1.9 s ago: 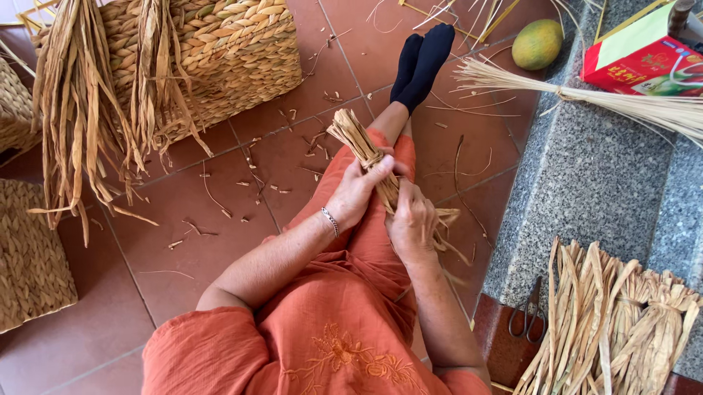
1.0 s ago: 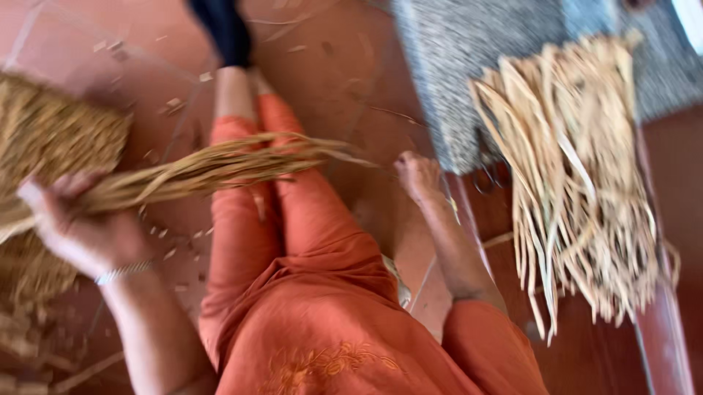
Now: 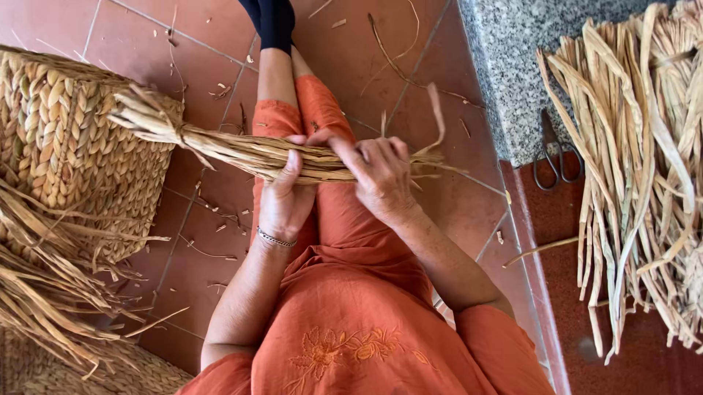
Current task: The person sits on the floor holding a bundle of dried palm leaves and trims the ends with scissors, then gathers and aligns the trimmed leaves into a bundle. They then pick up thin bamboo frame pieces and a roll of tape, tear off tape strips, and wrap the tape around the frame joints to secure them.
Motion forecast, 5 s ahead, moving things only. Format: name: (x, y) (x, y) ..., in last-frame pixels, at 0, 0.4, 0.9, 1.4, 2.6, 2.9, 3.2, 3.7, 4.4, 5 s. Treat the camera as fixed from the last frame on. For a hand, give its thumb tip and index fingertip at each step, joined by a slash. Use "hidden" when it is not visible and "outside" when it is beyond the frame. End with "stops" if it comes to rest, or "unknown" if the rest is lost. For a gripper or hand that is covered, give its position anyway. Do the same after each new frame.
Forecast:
tied bundle of dried leaves: (264, 156) (221, 151) (212, 137) (223, 138) (204, 192) (202, 192) (179, 194) (94, 234) (65, 297) (44, 312)
black metal scissors: (552, 151) (552, 151) (552, 151) (554, 146) (345, 212) (349, 214) (375, 199) (362, 211) (326, 216) (316, 229)
left hand: (294, 157)/(303, 142) (244, 147)/(247, 144) (226, 129)/(261, 123) (249, 132)/(255, 112) (281, 174)/(267, 176) (280, 175)/(264, 175) (220, 194)/(219, 185) (158, 256)/(165, 252) (127, 344)/(147, 342) (111, 366)/(132, 363)
right hand: (354, 157)/(343, 137) (389, 191)/(392, 152) (438, 157)/(445, 150) (550, 163)/(563, 147) (367, 220)/(336, 202) (363, 225)/(339, 202) (379, 207)/(363, 187) (378, 217)/(352, 202) (339, 207)/(313, 226) (332, 210)/(303, 244)

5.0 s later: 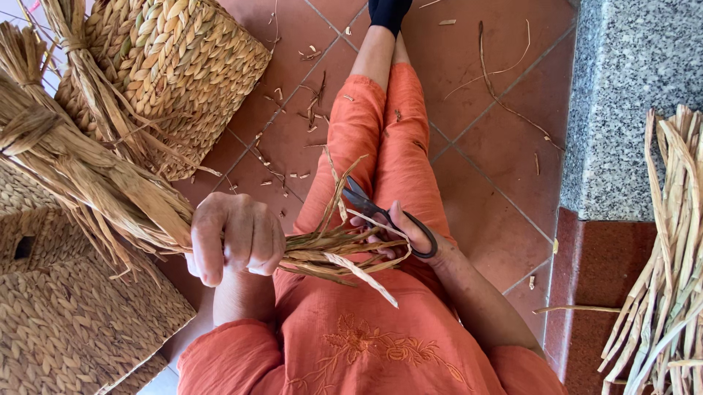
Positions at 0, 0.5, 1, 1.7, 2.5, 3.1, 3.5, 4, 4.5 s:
tied bundle of dried leaves: (154, 208) (157, 215) (125, 183) (154, 166) (219, 115) (220, 129) (234, 136) (244, 129) (249, 132)
black metal scissors: (380, 215) (378, 201) (408, 218) (375, 230) (469, 191) (408, 196) (402, 197) (400, 222) (387, 205)
left hand: (195, 278)/(210, 282) (199, 284)/(213, 289) (177, 235)/(174, 230) (203, 218)/(206, 215) (212, 103)/(198, 75) (211, 114)/(212, 92) (224, 123)/(227, 102) (208, 119)/(219, 98) (227, 116)/(237, 96)
right hand: (400, 202)/(355, 224) (397, 189)/(362, 216) (408, 231)/(383, 197) (370, 245)/(360, 208) (483, 216)/(454, 166) (396, 210)/(397, 174) (393, 210)/(389, 177) (386, 238)/(387, 198) (368, 221)/(385, 182)

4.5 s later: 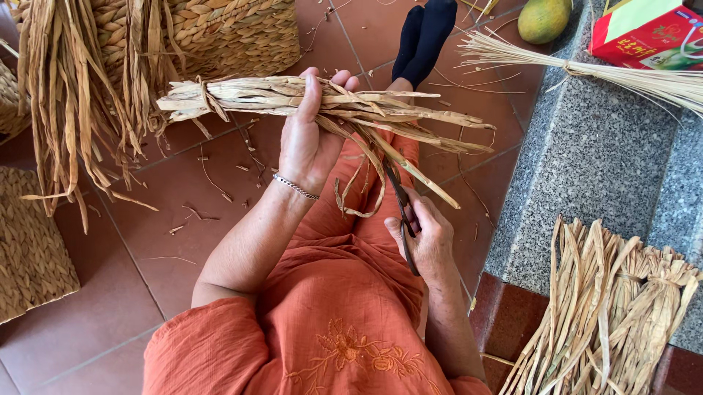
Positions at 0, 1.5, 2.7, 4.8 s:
tied bundle of dried leaves: (313, 102) (343, 100) (331, 59) (327, 111)
black metal scissors: (403, 208) (405, 213) (444, 240) (453, 240)
left hand: (308, 79)/(316, 69) (385, 114)/(389, 104) (357, 48)/(363, 38) (258, 105)/(263, 109)
right hand: (385, 216)/(403, 190) (417, 231)/(385, 208) (447, 255)/(421, 224) (444, 232)/(447, 231)

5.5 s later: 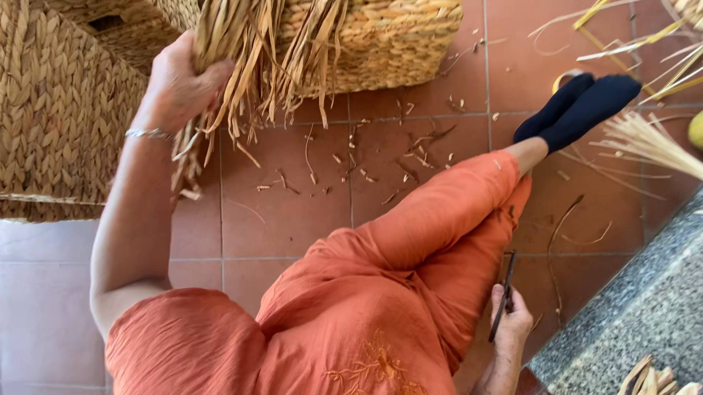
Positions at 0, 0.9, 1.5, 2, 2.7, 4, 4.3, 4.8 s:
tied bundle of dried leaves: (225, 49) (317, 14) (273, 14) (391, 49) (662, 211) outside outside outside
thick tied bundle of dried leaves: (255, 49) (255, 49) (243, 31) (407, 26) (665, 177) outside outside outside
thin tied bundle of dried leaves: (311, 44) (311, 44) outside (396, 28) (674, 199) outside outside outside
black metal scissors: (504, 294) (532, 243) (508, 227) (541, 233) (599, 237) outside outside outside
left hand: (227, 62)/(219, 53) (340, 22)/outside (288, 28)/outside (388, 62)/outside (550, 189)/(632, 152) (524, 170)/(570, 139) (515, 155)/(546, 126) (539, 195)/(590, 169)
right hand: (498, 287)/(503, 287) (521, 237)/(533, 228) (496, 221)/(508, 213) (538, 229)/(539, 214) (618, 212)/(668, 176) outside outside outside

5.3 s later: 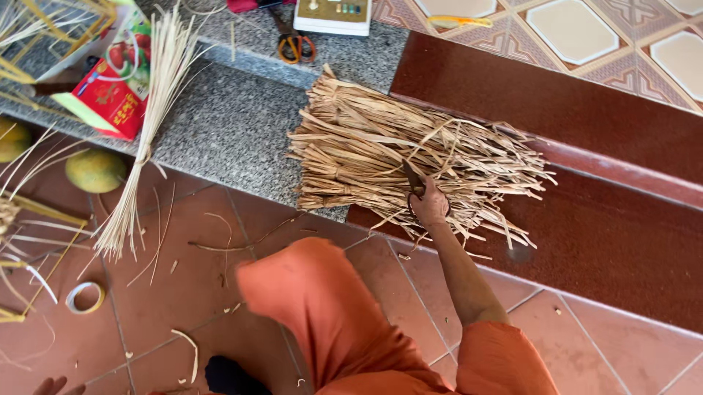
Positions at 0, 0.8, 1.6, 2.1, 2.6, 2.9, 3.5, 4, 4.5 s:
large roll of yellow tape: outside outside outside outside (386, 110) (201, 279) (148, 388) outside outside
left hand: (88, 345)/(61, 326) (290, 150)/(295, 147) outside outside (381, 112)/(381, 111) (215, 266)/(211, 270) (147, 375)/(147, 379) outside outside
right hand: (407, 192)/(419, 170) (490, 80)/(503, 78) (473, 120)/(494, 109) (478, 102)/(502, 91) (485, 99)/(506, 85) (403, 122)/(410, 105) (245, 371)/(238, 369) (227, 342)/(218, 342) (197, 361)/(193, 358)

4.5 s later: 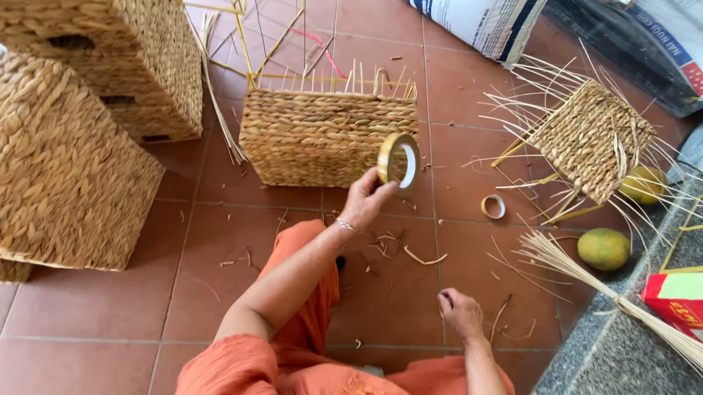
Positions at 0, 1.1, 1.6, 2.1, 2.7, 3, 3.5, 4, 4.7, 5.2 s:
large roll of yellow tape: (399, 165) (273, 159) (239, 159) (243, 159) (232, 163) (248, 162) (294, 180) (292, 173) (370, 206) hidden
unfinished rectangular woven basket with yellow rim: (330, 134) (330, 134) (346, 131) (380, 132) (453, 114) (448, 119) stops
left hand: (396, 183)/(397, 172) (275, 171)/(275, 167) (247, 178)/(242, 170) (243, 178)/(241, 170) (230, 183)/(229, 172) (239, 183)/(242, 170) (271, 201)/(276, 176) (262, 187)/(259, 169) (259, 41)/(230, 14) unknown
right hand: (437, 292)/(439, 288) (316, 185)/(313, 166) (246, 165)/(229, 139) (321, 178)/(310, 171) (454, 174)/(456, 171) (351, 188)/(352, 182) (324, 193)/(318, 185) (311, 176)/(312, 176) (367, 200)/(371, 193) unknown

